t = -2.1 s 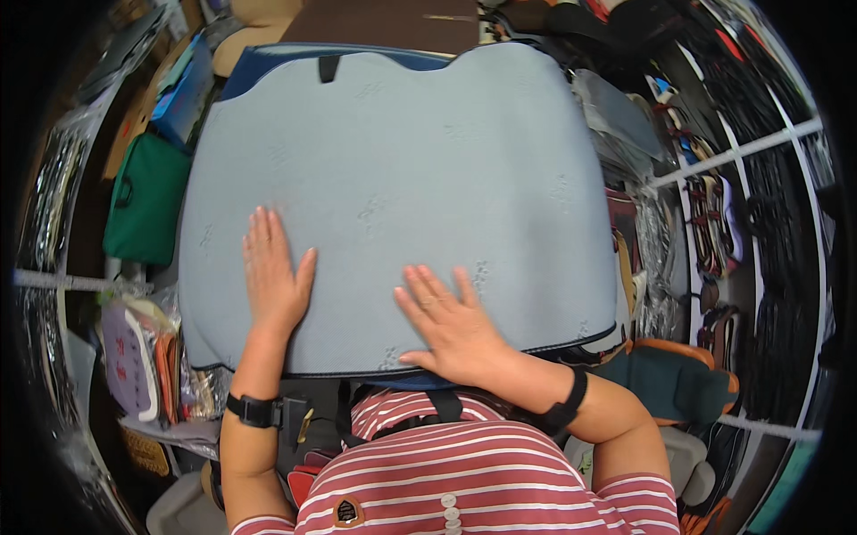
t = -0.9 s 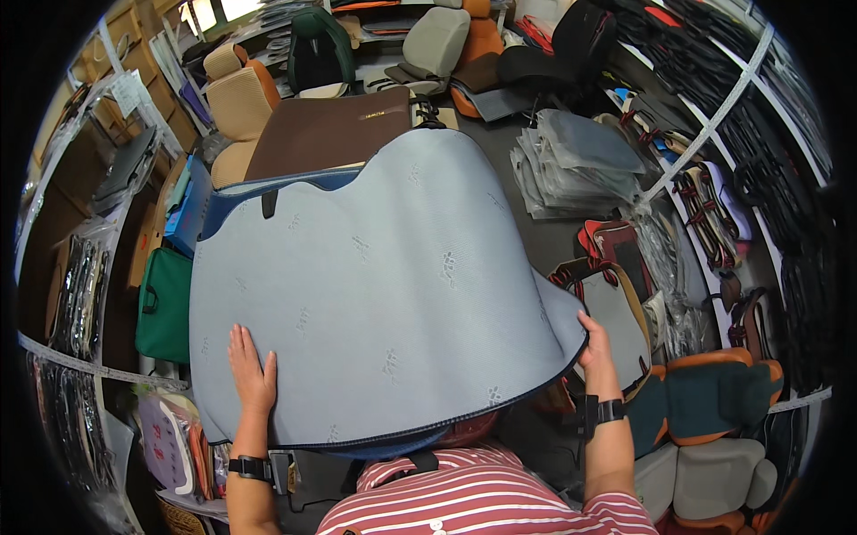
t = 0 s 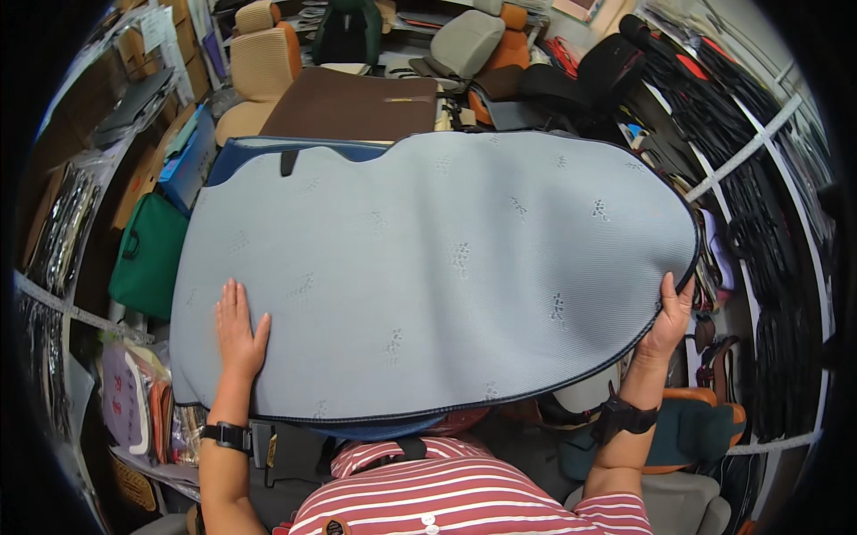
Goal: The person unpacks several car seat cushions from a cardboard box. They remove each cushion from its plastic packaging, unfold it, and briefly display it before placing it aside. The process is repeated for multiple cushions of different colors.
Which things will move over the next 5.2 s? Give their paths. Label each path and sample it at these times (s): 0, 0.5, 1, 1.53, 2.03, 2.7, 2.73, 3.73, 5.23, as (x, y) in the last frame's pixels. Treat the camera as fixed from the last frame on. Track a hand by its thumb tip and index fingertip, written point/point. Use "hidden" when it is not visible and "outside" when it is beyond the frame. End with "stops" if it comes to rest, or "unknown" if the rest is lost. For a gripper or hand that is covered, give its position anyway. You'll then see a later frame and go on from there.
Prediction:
black seat cushion with gray backing: (408, 274) (306, 298) (260, 301) (291, 300) (312, 298) (321, 270) (333, 269) (317, 263) (205, 367)
left hand: (265, 317)/(240, 284) (277, 312)/(245, 281) (251, 330)/(258, 306) (258, 326)/(235, 301) (258, 338)/(232, 312) (270, 319)/(247, 285) (264, 326)/(240, 294) (107, 355)/(106, 343) (179, 453)/(156, 440)
right hand: (669, 277)/(676, 256) (373, 317)/(363, 270) (285, 361)/(264, 315) (351, 295)/(357, 248) (344, 213)/(357, 177) (366, 267)/(366, 253) (421, 250)/(421, 236) (707, 205)/(701, 199) (343, 280)/(331, 241)

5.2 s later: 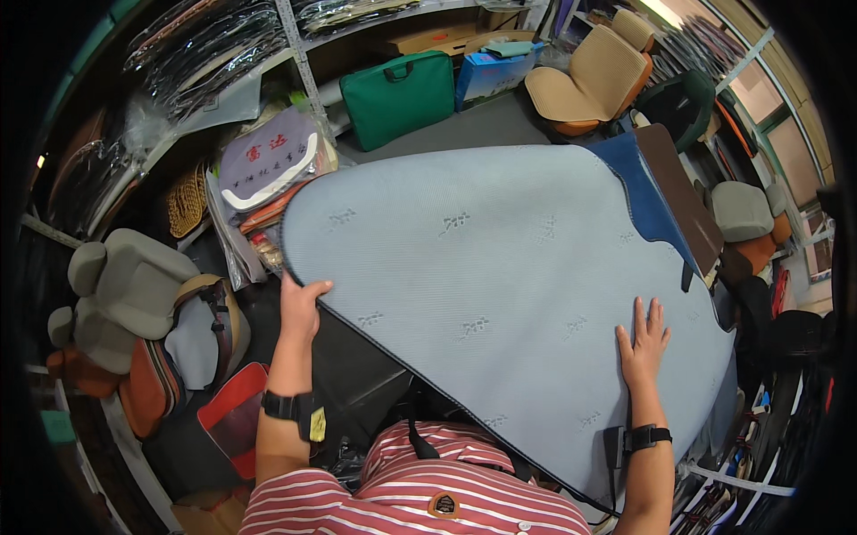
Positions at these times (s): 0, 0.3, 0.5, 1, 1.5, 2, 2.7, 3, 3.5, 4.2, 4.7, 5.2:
black seat cushion with gray backing: (536, 301) (510, 305) (481, 298) (471, 313) (408, 435) stops
left hand: (327, 284)/(311, 245) (337, 272)/(324, 216) (321, 275)/(316, 224) (313, 271)/(312, 229) (376, 390)/(378, 387) outside/(407, 534) outside outside outside outside outside outside
right hand: (619, 331)/(639, 301) (622, 331)/(642, 301) (623, 329)/(642, 300) (623, 328)/(642, 299) (631, 309)/(646, 283) (627, 249)/(634, 226) (458, 307)/(452, 284) (377, 464)/(375, 457) (397, 531)/(398, 524) outside outside outside

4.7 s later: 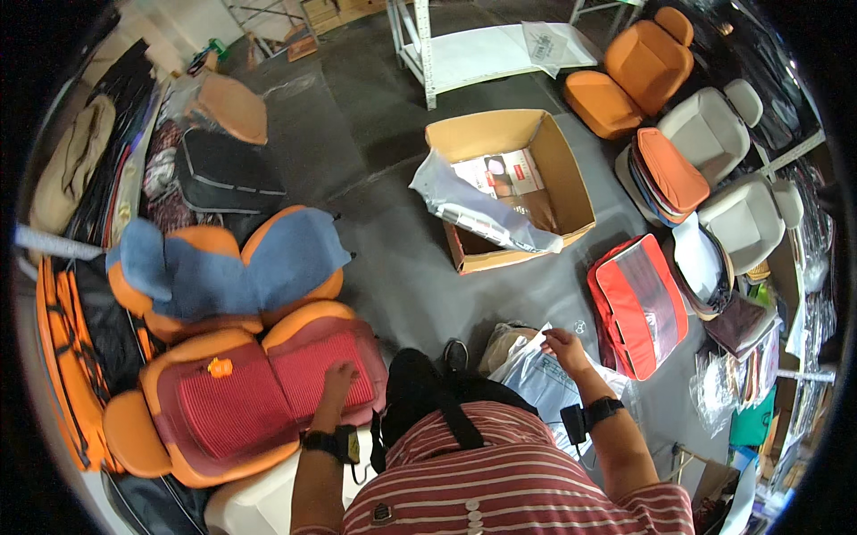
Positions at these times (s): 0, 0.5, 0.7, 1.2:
translucent plastic packaging bag: (475, 214) (467, 208) (468, 212) (472, 169)
left hand: (346, 367)/(349, 369) (440, 219)/(432, 239) (437, 231)/(436, 238) (485, 189)/(483, 190)
right hand: (542, 338)/(537, 336) (536, 431)/(531, 432) (517, 371)/(512, 373) (508, 180)/(521, 176)

